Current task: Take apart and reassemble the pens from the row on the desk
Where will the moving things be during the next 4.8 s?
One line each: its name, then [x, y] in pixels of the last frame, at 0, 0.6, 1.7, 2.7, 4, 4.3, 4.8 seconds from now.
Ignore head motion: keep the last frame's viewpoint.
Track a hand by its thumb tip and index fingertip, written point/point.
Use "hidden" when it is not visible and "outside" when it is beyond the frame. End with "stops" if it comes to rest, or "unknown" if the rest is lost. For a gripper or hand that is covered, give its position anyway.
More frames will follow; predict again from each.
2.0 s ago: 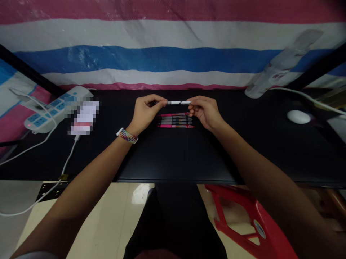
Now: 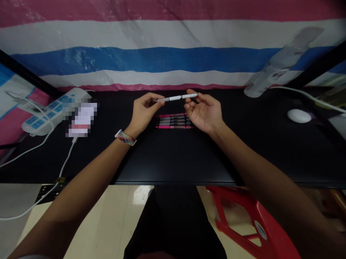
white pen with grey grip: [176, 98] [176, 98] [175, 113] [174, 114] [176, 129] stops
pink pen with clear barrel: [174, 127] [174, 127] [174, 127] [174, 127] [173, 148] [174, 148] [175, 158]
group of red and dark pens: [174, 119] [174, 119] [174, 119] [174, 119] [175, 139] [176, 139] [177, 145]
left hand: [167, 101]/[163, 100] [166, 101]/[163, 100] [164, 112]/[166, 113] [167, 105]/[164, 94] [167, 130]/[173, 128] [169, 127]/[173, 129] [168, 131]/[173, 129]
right hand: [196, 90]/[189, 87] [194, 88]/[187, 88] [186, 112]/[181, 114] [184, 112]/[177, 106] [183, 131]/[177, 130] [186, 130]/[178, 128] [187, 130]/[179, 127]

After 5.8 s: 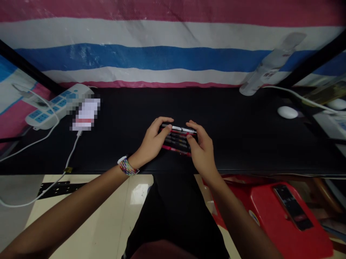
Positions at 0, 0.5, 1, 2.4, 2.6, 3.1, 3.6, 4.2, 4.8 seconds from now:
pink pen with clear barrel: [176, 150] [176, 149] [174, 151] [179, 104] [179, 105] [178, 103] [176, 99] stops
left hand: [170, 125]/[174, 121] [169, 128]/[173, 128] [163, 125]/[167, 126] [171, 99]/[167, 106] [171, 99]/[167, 106] [170, 101]/[165, 103] [163, 99]/[160, 96] [158, 101]/[157, 95] [158, 101]/[157, 95]
right hand: [188, 136]/[184, 125] [189, 131]/[179, 126] [180, 153]/[177, 154] [184, 103]/[185, 100] [182, 105]/[184, 102] [183, 104]/[185, 101] [190, 100]/[191, 98] [196, 102]/[195, 97] [201, 101]/[198, 97]

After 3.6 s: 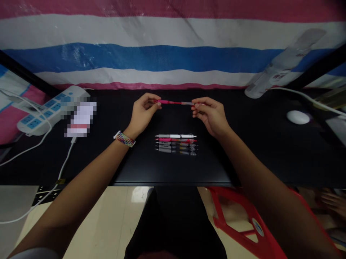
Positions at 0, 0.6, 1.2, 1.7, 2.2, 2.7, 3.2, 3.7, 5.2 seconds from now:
left hand: [163, 103]/[160, 99] [158, 104]/[156, 99] [157, 104]/[156, 99] [161, 102]/[159, 101] [162, 98]/[159, 103] [170, 106]/[165, 109] [170, 105]/[166, 104] [172, 109]/[168, 99] [172, 110]/[167, 106]
right hand: [192, 104]/[193, 102] [199, 106]/[197, 100] [203, 105]/[200, 100] [201, 107]/[198, 102] [202, 106]/[199, 101] [192, 111]/[188, 106] [191, 110]/[187, 108] [189, 111]/[186, 108] [197, 100]/[188, 99]

